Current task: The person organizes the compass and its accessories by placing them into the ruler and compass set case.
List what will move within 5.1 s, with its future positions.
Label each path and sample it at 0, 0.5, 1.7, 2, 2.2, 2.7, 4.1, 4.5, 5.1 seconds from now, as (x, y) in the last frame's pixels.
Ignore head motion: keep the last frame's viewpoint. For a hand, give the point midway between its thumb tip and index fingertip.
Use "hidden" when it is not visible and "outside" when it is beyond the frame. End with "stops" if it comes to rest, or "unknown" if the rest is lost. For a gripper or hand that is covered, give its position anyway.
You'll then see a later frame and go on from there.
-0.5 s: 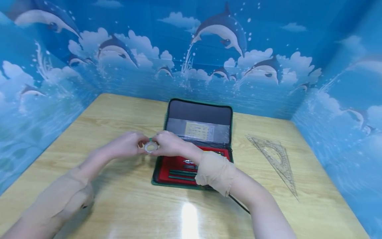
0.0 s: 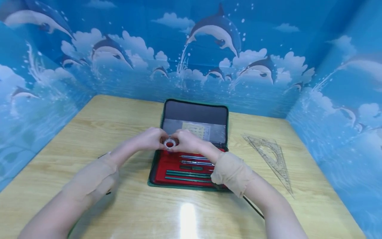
blue and white eraser: (105, 157) (105, 157) (105, 157) (105, 157) (105, 157) (105, 157) (105, 157) (119, 153) (141, 147)
right hand: (169, 147) (171, 152) (172, 154) (172, 155) (173, 154) (174, 153) (149, 151) (123, 155) (144, 150)

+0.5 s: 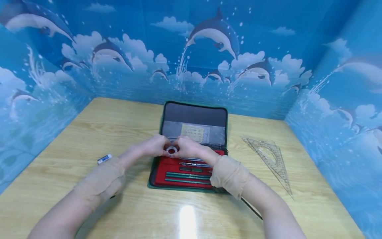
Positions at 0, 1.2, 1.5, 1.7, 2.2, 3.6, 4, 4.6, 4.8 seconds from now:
blue and white eraser: (104, 159) (104, 159) (104, 159) (104, 159) (104, 159) (104, 159) (119, 155) (141, 149) (154, 148)
right hand: (171, 154) (172, 156) (171, 156) (173, 156) (174, 155) (149, 153) (122, 157) (144, 151) (155, 150)

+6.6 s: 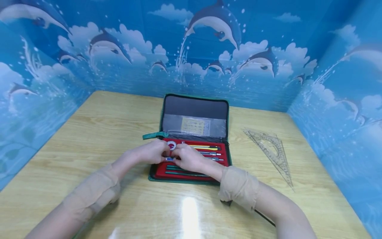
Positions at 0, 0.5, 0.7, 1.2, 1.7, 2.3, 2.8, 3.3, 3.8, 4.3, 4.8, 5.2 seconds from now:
clear set square with protractor: (270, 147) (270, 147) (270, 147) (270, 147) (270, 147) (270, 147) (269, 141) (272, 142) (270, 121) (217, 95) (206, 96) (206, 97)
left hand: (165, 160) (166, 160) (166, 160) (167, 160) (169, 161) (169, 159) (169, 159) (169, 159) (170, 131) (172, 115) (177, 117) (179, 118)
right hand: (171, 160) (172, 160) (172, 160) (173, 160) (218, 134) (277, 140) (277, 142) (282, 135) (281, 109) (226, 84) (210, 86) (212, 88)

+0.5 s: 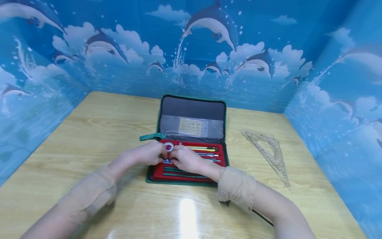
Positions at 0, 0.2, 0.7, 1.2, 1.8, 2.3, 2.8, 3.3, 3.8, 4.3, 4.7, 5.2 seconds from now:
clear set square with protractor: (267, 147) (267, 147) (267, 147) (267, 147) (267, 147) (266, 142) (269, 142) (267, 122) (214, 96) (204, 97) stops
left hand: (164, 161) (163, 161) (165, 162) (166, 163) (167, 161) (166, 160) (166, 160) (167, 133) (169, 116) (174, 118) (177, 119) (177, 120)
right hand: (169, 162) (169, 162) (171, 161) (215, 135) (274, 141) (274, 143) (279, 136) (278, 110) (224, 85) (207, 87) stops

